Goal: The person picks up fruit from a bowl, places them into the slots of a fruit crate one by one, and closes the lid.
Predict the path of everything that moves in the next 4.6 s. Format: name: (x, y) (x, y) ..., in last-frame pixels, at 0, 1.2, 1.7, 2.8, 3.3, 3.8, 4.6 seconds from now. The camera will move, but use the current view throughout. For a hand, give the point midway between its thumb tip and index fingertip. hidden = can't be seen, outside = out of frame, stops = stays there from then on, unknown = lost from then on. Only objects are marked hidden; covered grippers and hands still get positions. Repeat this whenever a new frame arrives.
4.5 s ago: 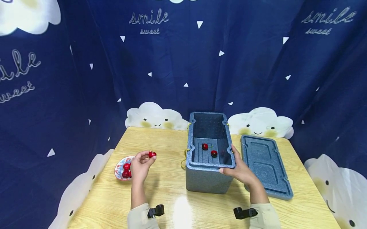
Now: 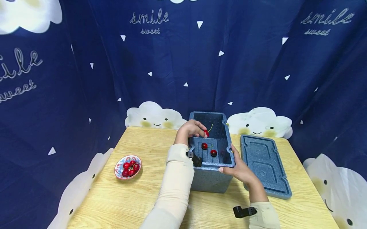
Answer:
left hand: (208, 133) (198, 140) (191, 146) (175, 158) (162, 161) (150, 164) (135, 166)

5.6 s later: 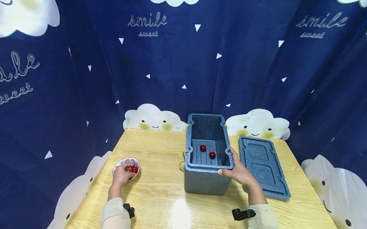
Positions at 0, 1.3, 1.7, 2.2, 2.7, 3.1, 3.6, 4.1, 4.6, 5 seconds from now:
red cherry with stem: (134, 170) (133, 166) (136, 165) (141, 163) (148, 159) (154, 155) (163, 151) (172, 143) (181, 139) (187, 137)
left hand: (135, 170) (134, 167) (138, 166) (143, 164) (149, 160) (156, 156) (165, 151) (174, 144) (184, 140) (190, 138)

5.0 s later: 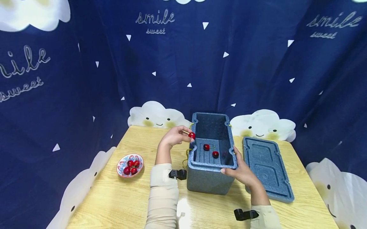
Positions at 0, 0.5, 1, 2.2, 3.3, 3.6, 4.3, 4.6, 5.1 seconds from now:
red cherry with stem: (192, 135) (201, 132) (206, 132) hidden hidden hidden hidden hidden hidden
left hand: (194, 137) (203, 133) (209, 134) (209, 132) (193, 145) (185, 147) (169, 153) (162, 155) (149, 158)

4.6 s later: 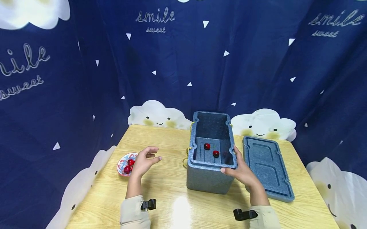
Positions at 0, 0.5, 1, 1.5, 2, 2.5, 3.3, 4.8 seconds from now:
red cherry with stem: (131, 162) (131, 162) (131, 162) (131, 162) (131, 162) (132, 161) (135, 163) (148, 155)
left hand: (162, 154) (149, 157) (138, 160) (133, 162) (135, 162) (135, 162) (140, 163) (150, 156)

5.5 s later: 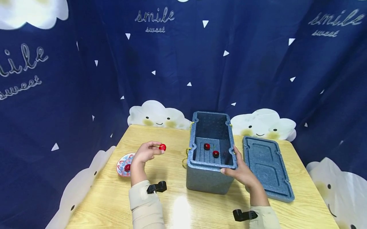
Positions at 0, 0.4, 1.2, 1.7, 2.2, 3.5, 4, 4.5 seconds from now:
red cherry with stem: (162, 148) (168, 144) (186, 134) (197, 133) (206, 134) (208, 157) stops
left hand: (164, 148) (171, 144) (188, 135) (199, 134) (208, 135) (208, 134) (201, 138) (190, 143)

